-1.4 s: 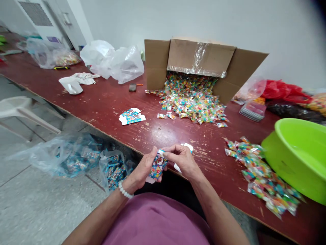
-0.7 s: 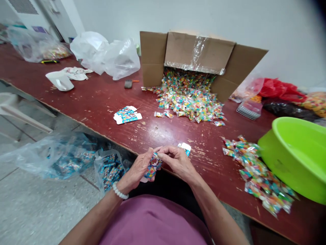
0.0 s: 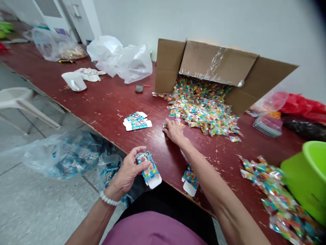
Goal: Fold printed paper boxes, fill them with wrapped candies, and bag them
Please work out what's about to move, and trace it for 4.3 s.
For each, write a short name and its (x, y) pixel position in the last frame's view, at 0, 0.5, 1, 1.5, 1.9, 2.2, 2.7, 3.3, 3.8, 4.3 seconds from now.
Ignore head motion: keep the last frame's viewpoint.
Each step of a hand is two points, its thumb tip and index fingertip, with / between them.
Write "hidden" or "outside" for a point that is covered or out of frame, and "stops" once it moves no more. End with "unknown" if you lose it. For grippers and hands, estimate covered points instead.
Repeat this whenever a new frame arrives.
blue printed paper box: (149, 168) (151, 161) (160, 188) (162, 191) (161, 191) (158, 187) (160, 188) (159, 190) (127, 185) hidden
colorful wrapped candy: (166, 125) (166, 149) hidden hidden hidden hidden hidden hidden hidden hidden
left hand: (152, 162)/(147, 150) (150, 162)/(143, 158) (167, 188)/(169, 172) (169, 175)/(171, 170) (166, 173)/(170, 170) (161, 170)/(164, 166) (158, 162)/(170, 162) (162, 165)/(171, 165) (127, 170)/(133, 164) (126, 174)/(127, 169)
right hand: (165, 130)/(165, 122) (170, 147)/(169, 143) (173, 175)/(168, 176) (169, 181)/(169, 171) (169, 178)/(170, 172) (169, 177)/(172, 169) (168, 176)/(167, 175) (167, 177)/(165, 179) (176, 179)/(180, 160) unknown

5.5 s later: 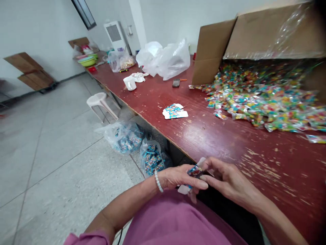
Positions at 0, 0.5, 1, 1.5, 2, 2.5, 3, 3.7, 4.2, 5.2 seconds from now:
blue printed paper box: (194, 174) (193, 167) (193, 160) (195, 169) (195, 169) (196, 167) (195, 169) (172, 182) (190, 161) (192, 169)
colorful wrapped candy: (221, 115) (221, 115) (221, 115) (221, 115) (221, 115) (221, 115) (221, 115) (217, 121) (200, 160) hidden
left hand: (212, 192)/(202, 190) (209, 178)/(205, 179) (194, 159)/(187, 145) (198, 159)/(193, 155) (191, 150)/(202, 166) (196, 151)/(201, 170) (196, 154)/(199, 153) (168, 185)/(173, 181) (191, 169)/(196, 162) (190, 151)/(198, 160)
right hand: (200, 175)/(201, 176) (199, 163)/(199, 164) (198, 155)/(200, 146) (201, 157)/(201, 151) (201, 156)/(200, 158) (201, 154)/(201, 155) (200, 154)/(198, 157) (223, 121)/(218, 122) (200, 157)/(199, 158) (199, 157)/(194, 158)

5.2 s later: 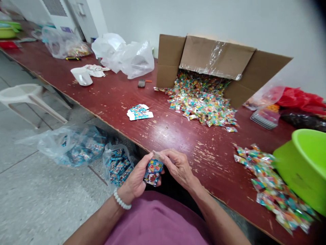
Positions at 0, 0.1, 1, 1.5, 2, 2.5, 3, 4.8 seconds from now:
left hand: (153, 152)/(160, 159) (153, 151)/(161, 160) (154, 153)/(161, 160) (152, 151)/(161, 160) (153, 152)/(160, 162) (151, 151)/(157, 159) (151, 150)/(158, 161) (118, 132)/(117, 127)
right hand: (161, 157)/(156, 159) (162, 158)/(157, 159) (158, 158)/(156, 157) (156, 157)/(154, 158) (156, 156)/(155, 160) (155, 155)/(155, 157) (154, 156)/(155, 158) (166, 149)/(164, 146)

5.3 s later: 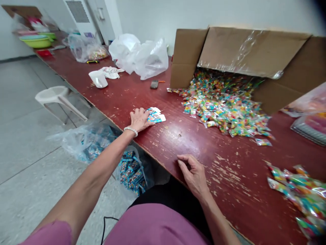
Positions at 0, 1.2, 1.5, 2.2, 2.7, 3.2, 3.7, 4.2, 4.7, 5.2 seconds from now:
blue printed paper box: (154, 117) (176, 188) (176, 185) (188, 187) (181, 184) (180, 185) (174, 168) (166, 171) (170, 170) (182, 202)
colorful wrapped candy: hidden hidden hidden hidden hidden hidden hidden (200, 130) (187, 166) (185, 171)
left hand: (155, 123)/(149, 114) (184, 192)/(179, 188) (185, 183)/(180, 179) (185, 175)/(182, 163) (182, 167)/(182, 162) (184, 163)/(187, 173) (178, 156)/(179, 152) (171, 167)/(167, 154) (168, 165)/(160, 158) (189, 203)/(190, 185)
right hand: (180, 161)/(177, 159) (177, 180)/(174, 164) (178, 173)/(176, 169) (189, 165)/(186, 167) (188, 167)/(185, 168) (184, 164)/(184, 165) (185, 153)/(181, 146) (202, 134)/(198, 132) (192, 162)/(193, 157) (192, 167)/(189, 163)

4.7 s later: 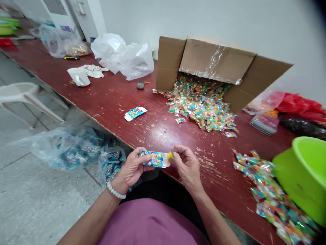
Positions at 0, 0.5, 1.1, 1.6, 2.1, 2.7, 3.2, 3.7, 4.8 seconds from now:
blue printed paper box: (154, 159) (165, 182) (158, 176) (156, 174) (152, 175) hidden hidden hidden hidden
blue printed paper box: (135, 113) (135, 113) (135, 113) (135, 113) (135, 113) (135, 113) (135, 114) (136, 115) (156, 165)
left hand: (153, 157)/(146, 152) (171, 185)/(172, 172) (161, 160)/(167, 167) (154, 152)/(167, 156) (156, 155)/(164, 162) (111, 160)/(114, 156) (135, 119)/(128, 112) (136, 122)/(130, 114) (168, 179)/(165, 179)
right hand: (174, 152)/(175, 148) (174, 156)/(171, 153) (165, 166)/(164, 159) (163, 164)/(162, 165) (159, 167)/(155, 167) (167, 161)/(167, 155) (168, 159)/(166, 157) (168, 159)/(166, 158) (160, 165)/(158, 154)

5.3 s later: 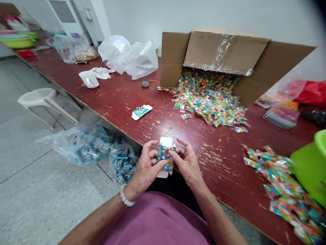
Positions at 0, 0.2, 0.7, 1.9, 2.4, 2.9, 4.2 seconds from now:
blue printed paper box: (166, 157) (164, 157) (162, 169) (159, 160) (143, 187) (154, 164) (156, 167)
colorful wrapped candy: (186, 116) (186, 116) (186, 116) (186, 116) (177, 128) (162, 148) hidden
left hand: (168, 161)/(158, 143) (168, 160)/(162, 143) (164, 157)/(161, 150) (161, 149)/(165, 148) (144, 186)/(148, 176) (155, 165)/(155, 160) (158, 155)/(165, 159)
right hand: (171, 151)/(176, 140) (170, 151)/(172, 144) (168, 155)/(168, 152) (171, 137)/(168, 139) (185, 119)/(184, 119) (165, 147)/(162, 143) (166, 158)/(166, 153)

